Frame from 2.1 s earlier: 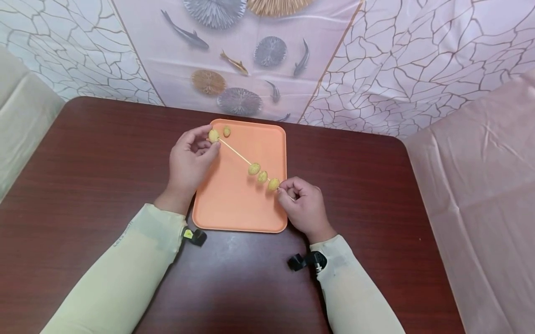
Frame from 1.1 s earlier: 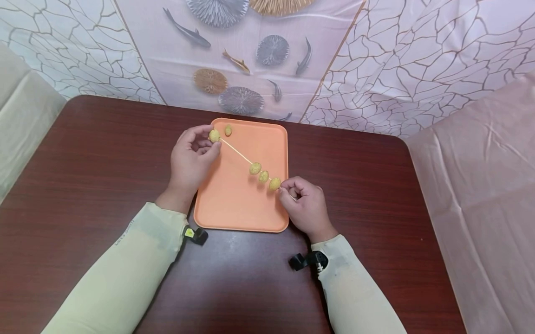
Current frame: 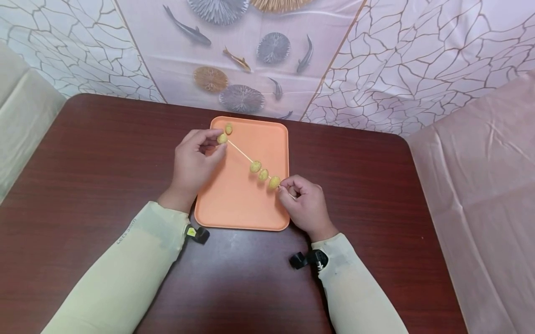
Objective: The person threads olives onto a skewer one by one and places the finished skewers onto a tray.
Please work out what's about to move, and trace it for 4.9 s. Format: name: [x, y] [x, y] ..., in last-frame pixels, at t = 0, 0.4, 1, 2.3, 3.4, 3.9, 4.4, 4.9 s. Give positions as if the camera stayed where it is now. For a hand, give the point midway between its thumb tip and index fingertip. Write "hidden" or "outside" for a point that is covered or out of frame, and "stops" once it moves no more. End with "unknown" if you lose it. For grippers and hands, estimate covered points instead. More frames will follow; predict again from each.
wooden skewer with green olives: [259, 171] [260, 171] [261, 170] [262, 169] [266, 163] stops
green olive: [222, 138] [227, 142] [236, 147] [248, 156] [254, 151] [255, 150] [254, 151] [252, 153]
left hand: [230, 139] [234, 142] [243, 148] [256, 158] [236, 133] [234, 128] [235, 131] [231, 134]

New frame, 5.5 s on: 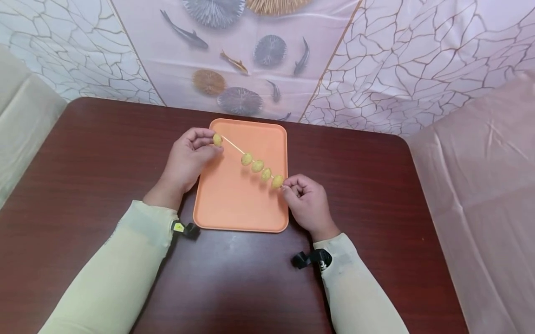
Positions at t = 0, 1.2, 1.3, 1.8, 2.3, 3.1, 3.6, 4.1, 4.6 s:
wooden skewer with green olives: [262, 170] [258, 172] [258, 172] [257, 172] [256, 172] [257, 173] [257, 172] [255, 172] [250, 179]
green olive: [247, 159] [243, 161] [243, 161] [243, 161] [243, 162] [243, 161] [243, 161] [241, 161] [240, 167]
small green olive: [217, 139] [215, 137] [215, 137] [216, 137] [220, 142] [231, 148] [234, 152] [234, 153] [235, 157]
left hand: [225, 142] [223, 138] [223, 138] [223, 138] [227, 144] [237, 150] [241, 154] [242, 155] [242, 159]
right hand: [288, 187] [285, 188] [284, 188] [283, 189] [282, 189] [282, 189] [282, 189] [281, 189] [277, 205]

